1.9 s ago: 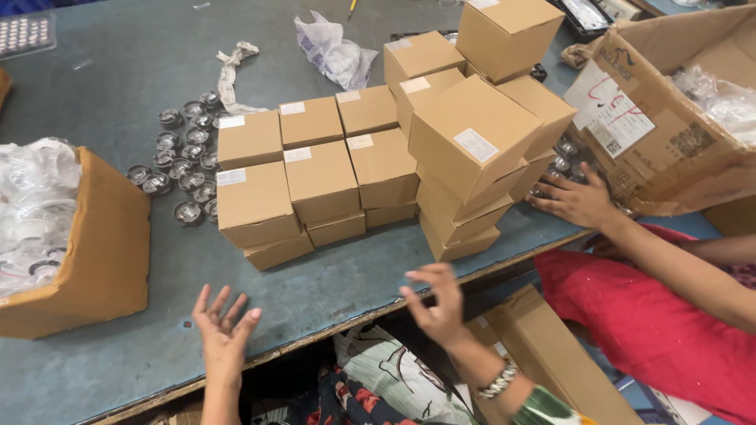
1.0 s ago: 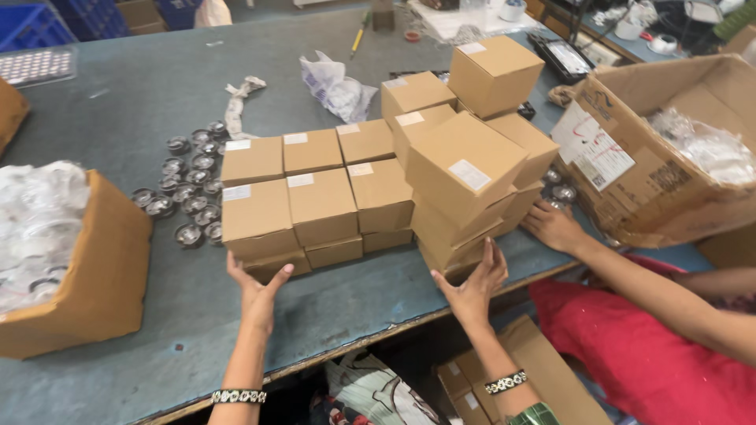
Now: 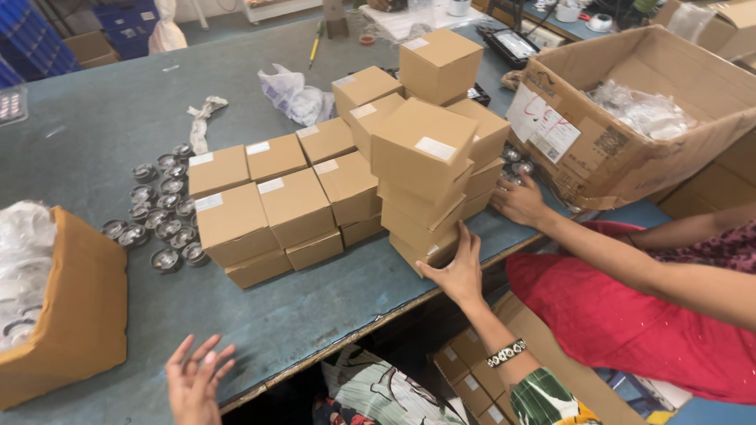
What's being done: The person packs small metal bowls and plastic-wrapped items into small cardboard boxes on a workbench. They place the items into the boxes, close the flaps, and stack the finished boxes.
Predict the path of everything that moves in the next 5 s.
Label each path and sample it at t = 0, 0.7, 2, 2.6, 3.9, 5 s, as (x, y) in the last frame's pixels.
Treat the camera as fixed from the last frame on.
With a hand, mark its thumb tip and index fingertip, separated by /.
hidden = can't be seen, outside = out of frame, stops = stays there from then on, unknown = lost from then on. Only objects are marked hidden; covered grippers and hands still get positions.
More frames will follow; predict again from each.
small brown cardboard box: hidden hidden outside (248, 344) (236, 325) (251, 319)
left hand: (210, 359)/(190, 340) outside outside (283, 364)/(233, 313) (261, 359)/(223, 342) (266, 360)/(250, 333)
right hand: (419, 264)/(464, 219) (389, 295)/(412, 263) (286, 327)/(284, 317) (316, 293)/(306, 287) (254, 369)/(230, 329) (507, 225)/(493, 209)

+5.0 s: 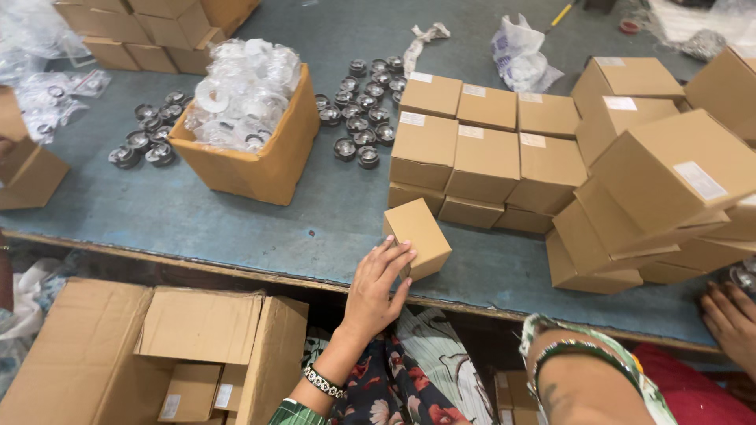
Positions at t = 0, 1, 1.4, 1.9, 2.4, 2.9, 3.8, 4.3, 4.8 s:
small brown cardboard box: (417, 240) (412, 245) (409, 248) (412, 249) (409, 246) (420, 240) (404, 263) (392, 261) (383, 257)
left hand: (409, 279)/(413, 251) (396, 284)/(407, 252) (408, 281)/(407, 259) (412, 276)/(404, 258) (417, 289)/(400, 267) (356, 236)/(357, 216) (414, 283)/(406, 259) (366, 268)/(354, 253) (351, 259)/(348, 245)
right hand: (703, 313)/(693, 286) (404, 222)/(395, 209) (404, 226)/(396, 209) (402, 228)/(394, 210) (401, 226)/(393, 212) (421, 240)/(414, 197) (418, 272)/(423, 232) (438, 249)/(428, 245) (413, 255)/(402, 234)

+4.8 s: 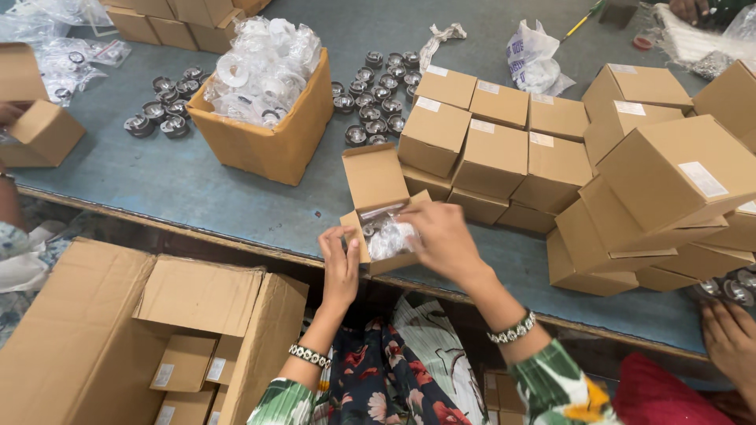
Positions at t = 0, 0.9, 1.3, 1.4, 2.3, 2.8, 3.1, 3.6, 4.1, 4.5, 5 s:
small brown cardboard box: (385, 238) (389, 238) (388, 221) (388, 221) (388, 221) (388, 221) (388, 221) (388, 221) (388, 221) (388, 221) (397, 228)
white ring wrapped in plastic: (396, 235) (426, 190) (409, 230) (406, 239) (387, 282) (361, 318) (360, 311) (197, 74) hidden hidden hidden
small shiny metal bowl: hidden (382, 244) (382, 244) (382, 244) (382, 244) (382, 244) (385, 240) (380, 237) (381, 239) (390, 239) (403, 229)
crumpled clear plastic bag: hidden (382, 242) (382, 242) (382, 242) (382, 242) (382, 242) (385, 239) (379, 235) (381, 238) (392, 235) (410, 219)
left hand: (353, 241)/(351, 228) (355, 239)/(349, 225) (402, 258)/(380, 224) (405, 260)/(391, 230) (382, 288)/(369, 264) (358, 314)/(356, 299) (356, 304)/(354, 291) (203, 87)/(181, 57) (247, 108)/(250, 86) (250, 106)/(236, 78) (404, 252)/(385, 198)
right hand: (414, 242)/(405, 220) (454, 182)/(435, 174) (435, 218)/(409, 211) (431, 225)/(407, 220) (411, 276)/(386, 263) (404, 266)/(402, 258) (381, 255)/(379, 234) (376, 247)/(373, 234) (376, 246)/(373, 233) (399, 222)/(395, 217) (430, 181)/(424, 182)

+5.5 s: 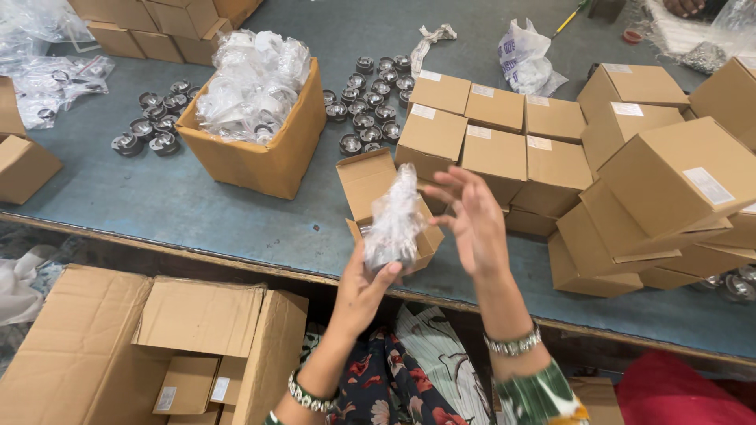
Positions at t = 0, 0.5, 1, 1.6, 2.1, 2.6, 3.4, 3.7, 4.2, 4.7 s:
small brown cardboard box: (390, 230) (390, 230) (390, 230) (390, 230) (390, 230) (299, 254) (342, 258) (388, 252) (397, 248) (398, 247)
small shiny metal bowl: (389, 251) (402, 276) (409, 297) (409, 308) (473, 296) (407, 261) (370, 167) hidden hidden hidden
crumpled clear plastic bag: (395, 224) (413, 268) (423, 288) (415, 307) (357, 326) (293, 330) (322, 332) (361, 315) (367, 317) (358, 333)
clear zip bag with small metal parts: (381, 227) (381, 227) (381, 227) (381, 227) (381, 227) (296, 242) (332, 252) (378, 241) (394, 227) (413, 205)
left hand: (403, 263)/(390, 237) (382, 279)/(386, 260) (387, 293)/(397, 273) (386, 296)/(384, 296) (383, 289)/(366, 248) (303, 291)/(290, 291) (339, 304)/(329, 300) (379, 288)/(372, 281) (386, 287)/(380, 278) (378, 297)/(371, 268)
right hand: (470, 192)/(453, 175) (442, 306)/(440, 302) (410, 326)/(418, 259) (420, 318)/(408, 283) (481, 299)/(475, 278) (403, 269)/(406, 251) (401, 220)/(399, 218) (402, 260)/(402, 245) (408, 220)/(414, 213) (428, 199)/(426, 192)

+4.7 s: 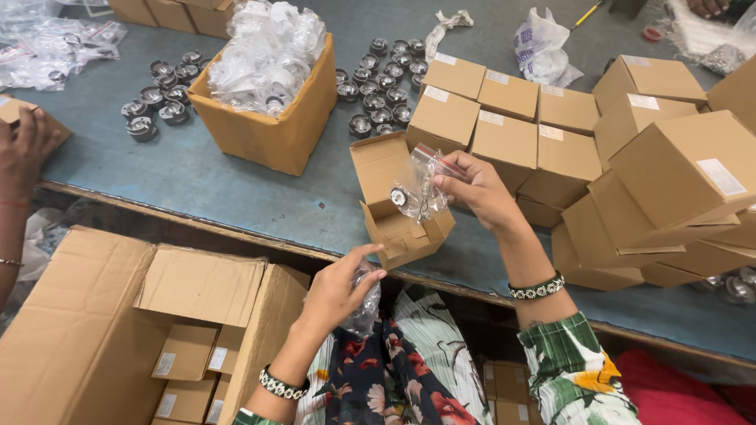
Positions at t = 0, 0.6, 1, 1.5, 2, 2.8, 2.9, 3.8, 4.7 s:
crumpled clear plastic bag: (361, 307) (377, 267) (338, 260) (254, 197) (188, 119) (190, 116) (173, 107) (281, 227) (344, 276)
clear zip bag with small metal parts: (423, 185) (401, 188) (437, 173) (444, 201) (440, 213) (445, 213) (445, 214) (441, 200) (358, 221)
left hand: (382, 274)/(377, 245) (392, 210)/(382, 198) (345, 222)/(345, 213) (258, 165)/(242, 153) (170, 77)/(154, 70) (203, 93)/(197, 85) (183, 76)/(182, 58) (279, 172)/(285, 168) (364, 227)/(368, 220)
right hand: (438, 180)/(436, 173) (411, 183)/(417, 180) (468, 148)/(452, 126) (471, 180)/(456, 173) (462, 195)/(457, 198) (463, 195)/(454, 194) (462, 195)/(454, 194) (474, 184)/(460, 174) (377, 253)/(369, 224)

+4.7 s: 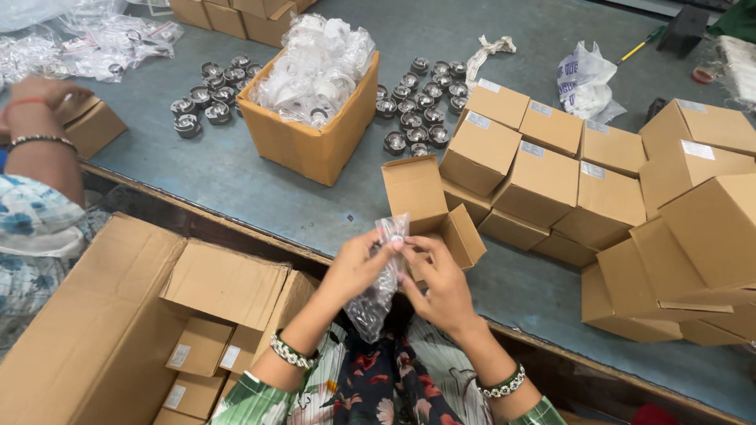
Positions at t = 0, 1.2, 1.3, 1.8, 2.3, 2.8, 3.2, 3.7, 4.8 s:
small brown cardboard box: (435, 236) (435, 236) (435, 236) (435, 236) (441, 260) (427, 251) stops
crumpled clear plastic bag: (372, 295) (315, 150) (273, 129) (350, 127) (450, 240) (430, 247) (430, 247) hidden hidden
clear zip bag with small metal parts: (391, 242) hidden hidden (357, 123) (450, 246) (430, 253) (430, 253) hidden hidden
left hand: (395, 247)/(399, 240) (330, 108)/(331, 110) (326, 107)/(326, 108) (376, 93)/(375, 76) (431, 254)/(436, 246) (361, 209)/(358, 194) (410, 235)/(403, 214) (428, 281)/(426, 263) (413, 287)/(428, 268)
right hand: (406, 275)/(402, 246) (458, 297)/(457, 285) (460, 302)/(460, 290) (495, 310)/(492, 301) (458, 275)/(485, 234) (455, 261)/(476, 228) (428, 282)/(444, 253) (431, 285)/(459, 255) (443, 283)/(448, 269)

